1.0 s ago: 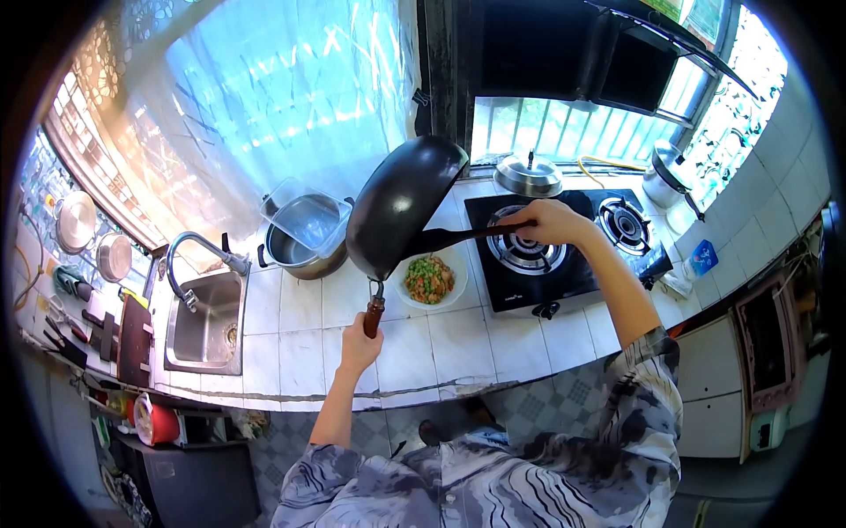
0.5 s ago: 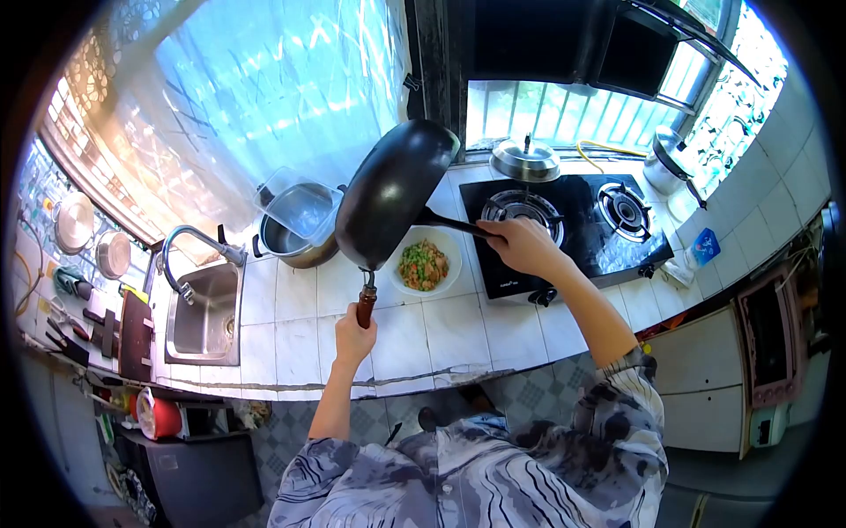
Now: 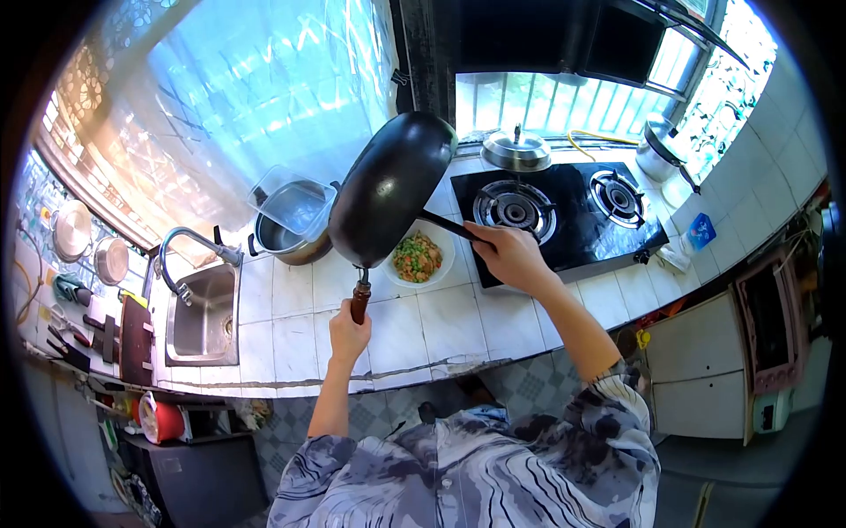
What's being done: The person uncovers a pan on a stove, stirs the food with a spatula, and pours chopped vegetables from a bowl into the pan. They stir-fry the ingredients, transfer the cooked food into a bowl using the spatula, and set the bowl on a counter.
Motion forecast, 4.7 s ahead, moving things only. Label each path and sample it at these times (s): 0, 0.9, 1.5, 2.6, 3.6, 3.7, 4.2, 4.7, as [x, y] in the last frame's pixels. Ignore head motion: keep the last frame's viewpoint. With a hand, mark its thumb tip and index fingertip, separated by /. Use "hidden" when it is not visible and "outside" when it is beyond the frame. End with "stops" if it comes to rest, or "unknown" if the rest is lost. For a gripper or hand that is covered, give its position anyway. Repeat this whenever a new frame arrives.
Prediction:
black wok with wooden handle: [389, 187] [448, 168] [618, 180] [629, 184] stops
black spatula: [451, 226] [572, 265] [685, 303] [496, 244] [435, 266] [432, 261] [433, 259] [449, 261]
left hand: [364, 312]/[357, 306] [447, 286]/[439, 280] [607, 214]/[605, 214] [395, 298]/[394, 299] [409, 292]/[404, 285] [410, 291]/[410, 284] stops
right hand: [482, 244]/[474, 227] [585, 327]/[565, 316] [668, 362]/[661, 344] [550, 282]/[540, 281] [467, 312]/[469, 301] [465, 304]/[467, 293] [481, 284]/[478, 271] [491, 283]/[489, 270]

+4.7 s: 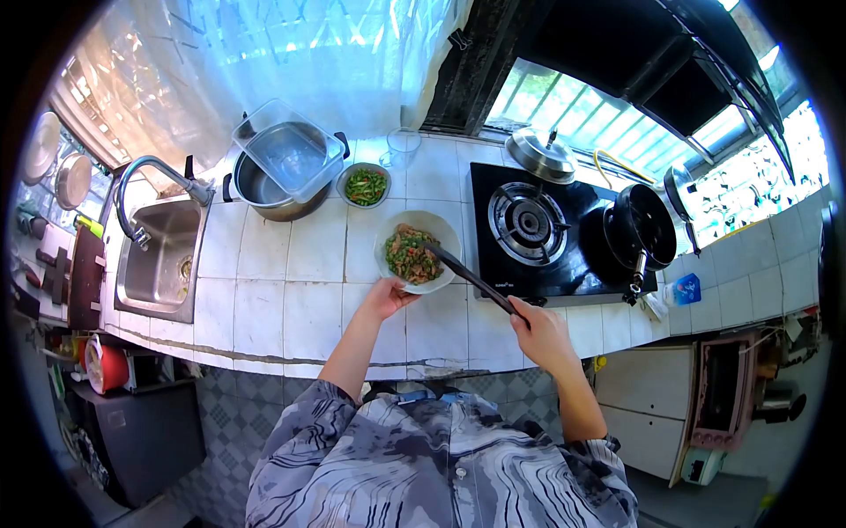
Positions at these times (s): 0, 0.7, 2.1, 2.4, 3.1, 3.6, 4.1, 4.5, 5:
black spatula: [473, 279] [462, 282] [504, 251] [499, 258] [679, 246] [650, 241] hidden hidden hidden
white bowl of peas and meat: [416, 252] [417, 251] [421, 228] [416, 233] [439, 284] [423, 323] [258, 428] [179, 511] [122, 499]
left hand: [403, 285]/[411, 276] [411, 288]/[417, 277] [405, 271]/[400, 242] [403, 276]/[406, 254] [414, 334]/[418, 310] [411, 382]/[408, 352] [275, 481]/[269, 448] outside/[198, 520] [140, 519]/[138, 506]
right hand: [516, 318]/[515, 301] [502, 336]/[497, 330] [561, 340]/[559, 312] [560, 344]/[554, 319] [671, 294]/[672, 282] [661, 265]/[668, 263] [473, 271]/[496, 244] [139, 408]/[126, 389] [79, 402]/[74, 393]

